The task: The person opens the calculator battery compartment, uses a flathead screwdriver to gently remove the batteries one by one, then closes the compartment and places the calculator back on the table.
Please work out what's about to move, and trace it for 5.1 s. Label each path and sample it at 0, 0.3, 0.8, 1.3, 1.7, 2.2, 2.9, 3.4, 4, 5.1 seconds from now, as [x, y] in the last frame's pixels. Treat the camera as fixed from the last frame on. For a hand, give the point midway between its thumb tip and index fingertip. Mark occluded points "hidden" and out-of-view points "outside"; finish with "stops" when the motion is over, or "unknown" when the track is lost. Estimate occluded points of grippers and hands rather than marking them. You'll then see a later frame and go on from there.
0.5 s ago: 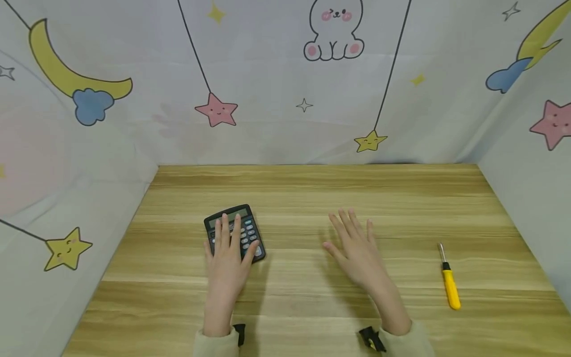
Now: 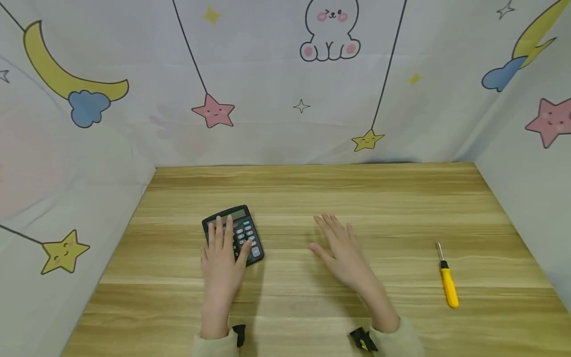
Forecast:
left hand: [237, 228] [233, 227] [226, 229] [219, 232] [216, 233] [210, 235] stops

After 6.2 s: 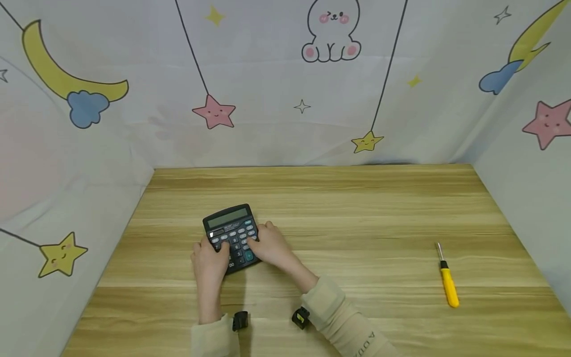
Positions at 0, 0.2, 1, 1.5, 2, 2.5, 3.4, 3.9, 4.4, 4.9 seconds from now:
black calculator: [232, 238] [230, 237] [231, 233] [232, 230] [231, 228] [228, 227] [225, 224] stops
left hand: [212, 239] [211, 238] [208, 233] [207, 232] [205, 230] [202, 230] [200, 229] [194, 229] stops
right hand: [248, 235] [247, 233] [245, 229] [246, 228] [246, 225] [243, 223] [242, 213] stops

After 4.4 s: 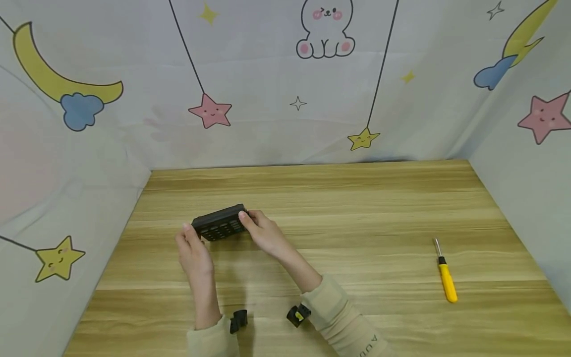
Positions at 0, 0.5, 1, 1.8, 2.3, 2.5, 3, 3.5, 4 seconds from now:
black calculator: [221, 222] [221, 222] [223, 225] [228, 231] [230, 233] [231, 235] [233, 237] [236, 243] [236, 245]
black battery cover: hidden hidden hidden [227, 228] [229, 230] [230, 232] [233, 236] [236, 242] [236, 246]
left hand: [187, 226] [189, 227] [196, 228] [202, 229] [205, 231] [208, 233] [214, 238] [217, 246] [219, 249]
right hand: [240, 210] [240, 211] [242, 213] [242, 221] [241, 224] [240, 226] [242, 229] [244, 235] [245, 237]

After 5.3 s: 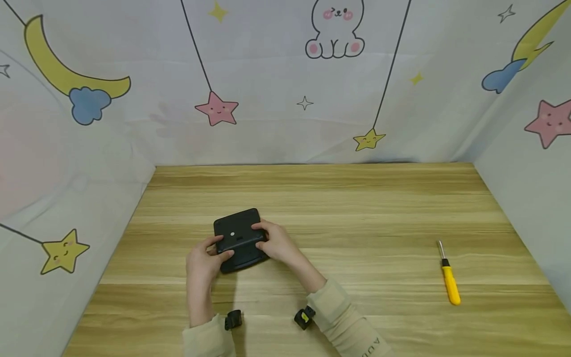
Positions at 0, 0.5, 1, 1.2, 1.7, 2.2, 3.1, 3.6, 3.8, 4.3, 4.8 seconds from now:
right hand: [249, 234] [250, 234] [243, 236] [238, 239] stops

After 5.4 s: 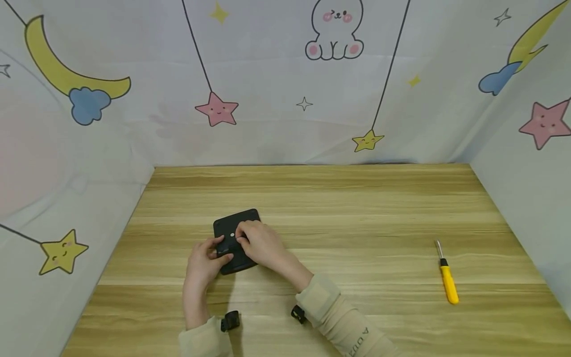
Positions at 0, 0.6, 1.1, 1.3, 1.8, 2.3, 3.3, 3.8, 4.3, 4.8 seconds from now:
black battery cover: [237, 243] [236, 243] [237, 243] [238, 244] [247, 243] [256, 241] [273, 241] [277, 242] [282, 242] [282, 242]
right hand: [235, 238] [233, 238] [234, 237] [236, 236] [244, 234] [252, 233] [268, 233] [273, 233] [278, 233] [278, 234]

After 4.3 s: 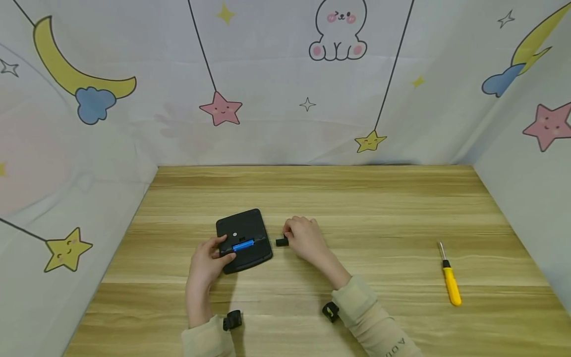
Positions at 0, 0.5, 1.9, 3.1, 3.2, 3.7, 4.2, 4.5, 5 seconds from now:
right hand: [280, 233] [281, 234] [283, 234] [314, 229] [316, 230] [332, 227] [351, 226] [371, 228] [406, 238]

